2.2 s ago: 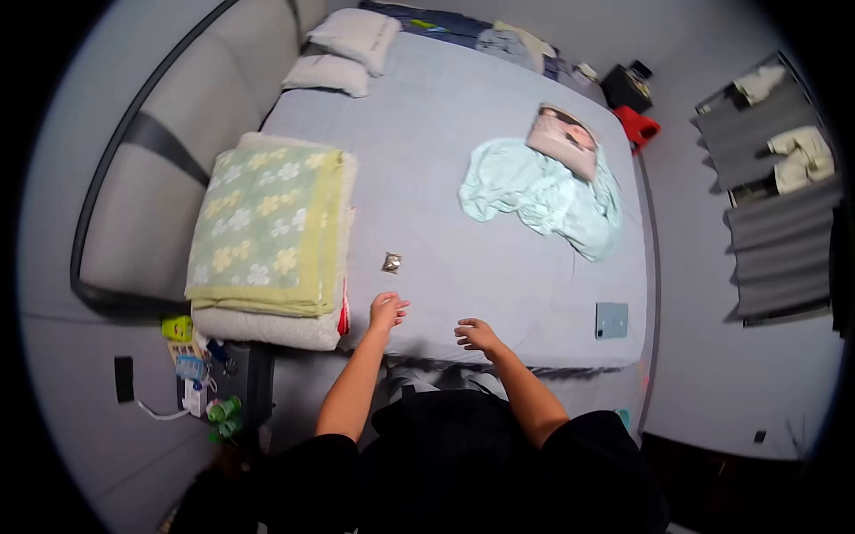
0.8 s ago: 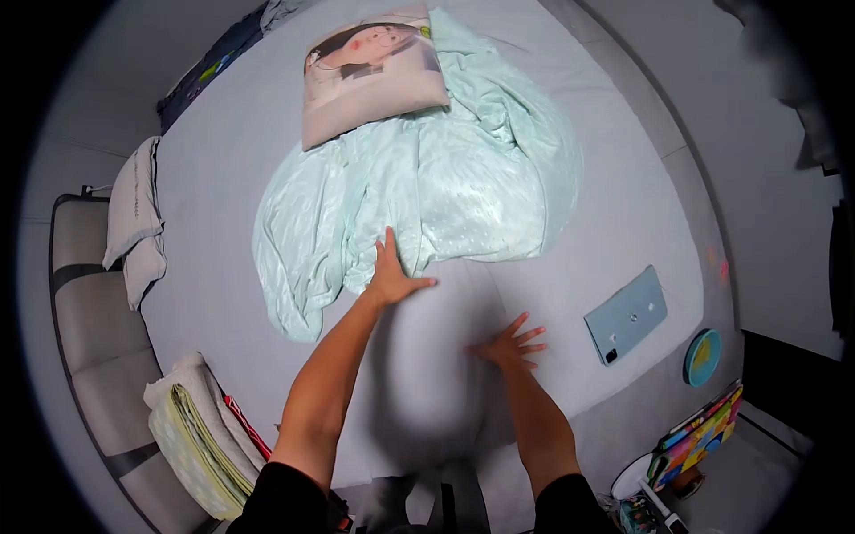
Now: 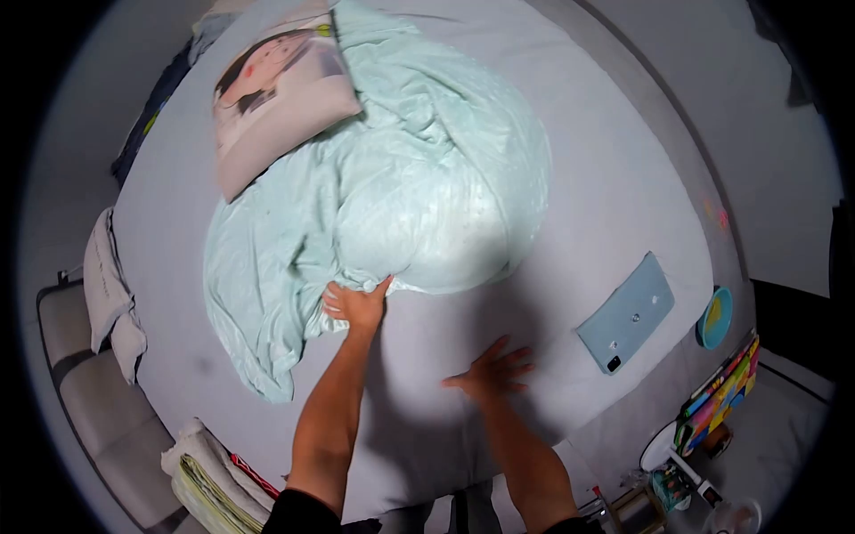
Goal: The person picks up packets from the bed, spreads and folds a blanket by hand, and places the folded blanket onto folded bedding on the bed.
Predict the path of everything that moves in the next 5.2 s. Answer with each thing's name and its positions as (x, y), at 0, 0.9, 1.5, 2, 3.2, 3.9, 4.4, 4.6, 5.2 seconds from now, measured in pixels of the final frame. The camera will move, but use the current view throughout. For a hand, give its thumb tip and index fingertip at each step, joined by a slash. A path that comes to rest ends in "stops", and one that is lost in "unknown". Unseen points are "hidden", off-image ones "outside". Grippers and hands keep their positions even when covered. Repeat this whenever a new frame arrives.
mint green blanket: (381, 200) (358, 351) (285, 442) (286, 419) (280, 328) stops
small dark foil packet: (295, 473) (295, 473) (295, 473) (295, 473) (299, 470) outside outside outside outside
clear plastic wrapper: hidden hidden (416, 487) (416, 487) (367, 523) outside outside outside outside
pink printed cushion: (278, 93) (200, 149) (132, 314) (208, 183) stops
left hand: (385, 280)/(351, 288) outside outside outside (302, 482)/(291, 483) outside outside outside outside
right hand: (448, 382)/(514, 340) (372, 472)/(369, 448) outside outside/(437, 519) (370, 521)/(375, 522) outside outside outside outside

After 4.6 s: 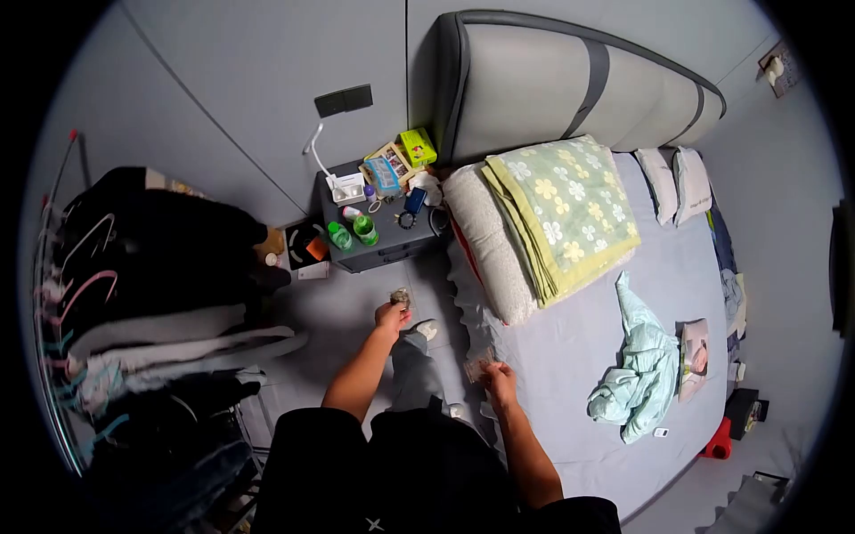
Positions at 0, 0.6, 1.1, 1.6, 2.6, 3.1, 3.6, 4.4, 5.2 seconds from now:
small dark foil packet: (399, 298) (405, 172) hidden hidden hidden hidden hidden hidden hidden
clear plastic wrapper: (478, 366) (479, 329) (499, 403) outside outside outside outside hidden hidden
left hand: (404, 302)/(403, 302) (404, 185)/(408, 191) (506, 392)/(504, 392) outside outside outside outside outside outside
right hand: (484, 364)/(488, 367) (483, 329)/(485, 332) (505, 403)/(506, 408) outside outside outside outside outside outside

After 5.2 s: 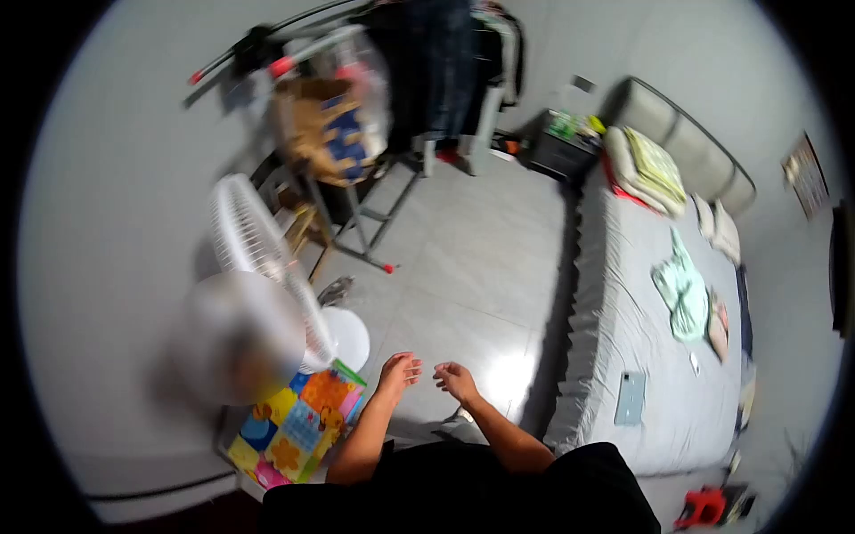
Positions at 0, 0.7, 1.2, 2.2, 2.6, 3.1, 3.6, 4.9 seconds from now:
mint green blanket: (683, 291) (683, 291) (683, 291) (683, 291) (683, 291) (683, 291) (683, 291) (676, 244)
left hand: (410, 355)/(413, 356) (586, 286)/(582, 291) (656, 228)/(655, 232) (739, 151)/(738, 153) (685, 257)/(684, 258) (694, 267)/(692, 267) (690, 273)/(686, 273) (686, 169)/(688, 178)
right hand: (438, 371)/(436, 370) (591, 305)/(588, 304) (649, 262)/(648, 261) (688, 255)/(685, 256) (683, 255)/(682, 256) (663, 246)/(661, 247) (672, 247)/(670, 249) (696, 242)/(694, 248)

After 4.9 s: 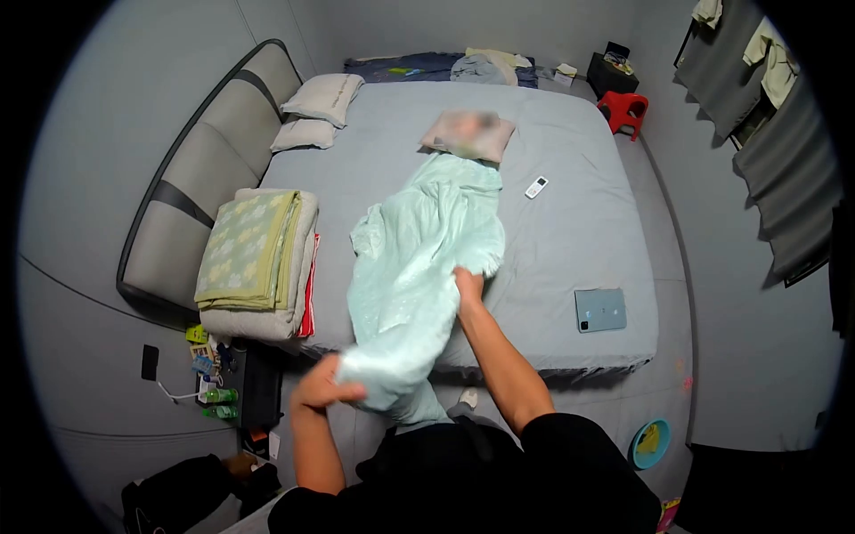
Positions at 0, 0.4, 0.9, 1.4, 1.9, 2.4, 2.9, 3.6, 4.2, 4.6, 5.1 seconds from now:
mint green blanket: (421, 274) (417, 274) (391, 267) (369, 267) (423, 281) (378, 76) (406, 182) (408, 214) (433, 224) (435, 209) (437, 207)
left hand: (363, 391)/(372, 366) (388, 328)/(397, 334) (319, 326)/(331, 284) (239, 283)/(245, 278) (363, 307)/(366, 308) (290, 141)/(273, 132) (367, 276)/(380, 274) (294, 278)/(311, 269) (298, 236)/(311, 231) (396, 276)/(400, 258) (383, 275)/(404, 282)
right hand: (453, 267)/(454, 262) (393, 405)/(380, 397) (500, 261)/(482, 282) (393, 267)/(381, 261) (435, 317)/(426, 316) (437, 45)/(436, 48) (417, 277)/(398, 299) (418, 270)/(407, 264) (597, 318)/(580, 299) (466, 258)/(472, 258) (392, 278)/(392, 286)

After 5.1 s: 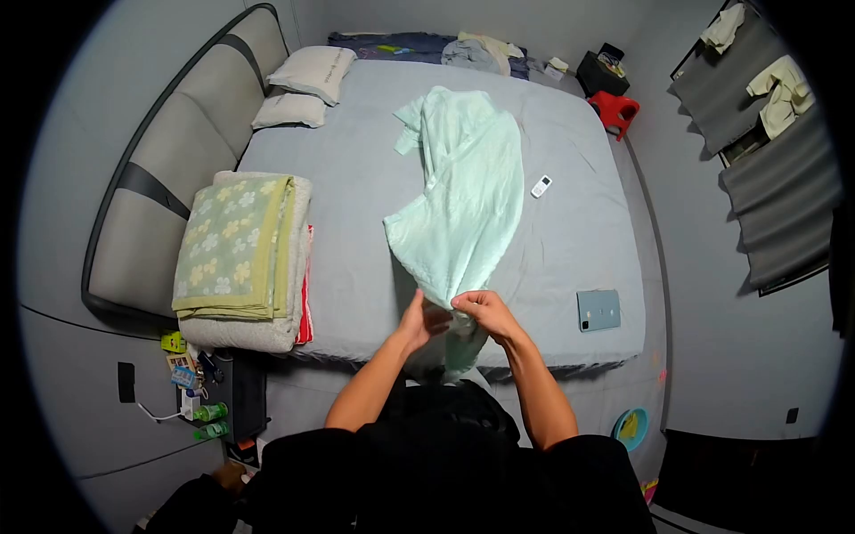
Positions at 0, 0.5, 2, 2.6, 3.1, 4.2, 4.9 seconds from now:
mint green blanket: (461, 207) (475, 236) (430, 228) (416, 243) stops
left hand: (423, 288)/(442, 294) (380, 249)/(389, 243) (366, 261)/(374, 261) (429, 316)/(424, 319) (410, 315)/(403, 292) (414, 287)/(422, 284) (405, 292)/(413, 295)
right hand: (455, 301)/(452, 308) (546, 331)/(540, 335) (520, 241)/(516, 246) (419, 305)/(435, 287) (505, 271)/(499, 272) (424, 297)/(422, 284) (429, 309)/(412, 289)

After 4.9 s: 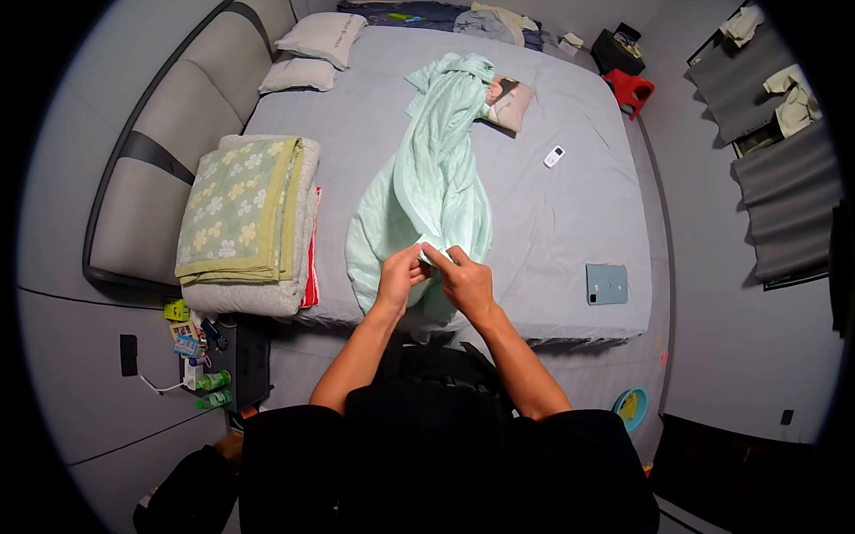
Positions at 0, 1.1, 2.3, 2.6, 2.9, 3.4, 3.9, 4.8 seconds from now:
mint green blanket: (427, 200) (402, 176) (462, 183) (472, 189) (480, 189) (493, 186) (500, 180) (535, 178)
left hand: (419, 250)/(427, 253) (159, 204)/(165, 201) (431, 253)/(424, 241) (478, 294)/(477, 283) (477, 281)/(477, 265) (483, 288)/(488, 276) (492, 295)/(482, 282) (507, 233)/(490, 224)
right hand: (444, 268)/(428, 246) (585, 262)/(586, 256) (503, 240)/(497, 242) (472, 271)/(478, 281) (489, 289)/(491, 287) (510, 300)/(513, 297) (525, 298)/(522, 293) (636, 266)/(632, 261)

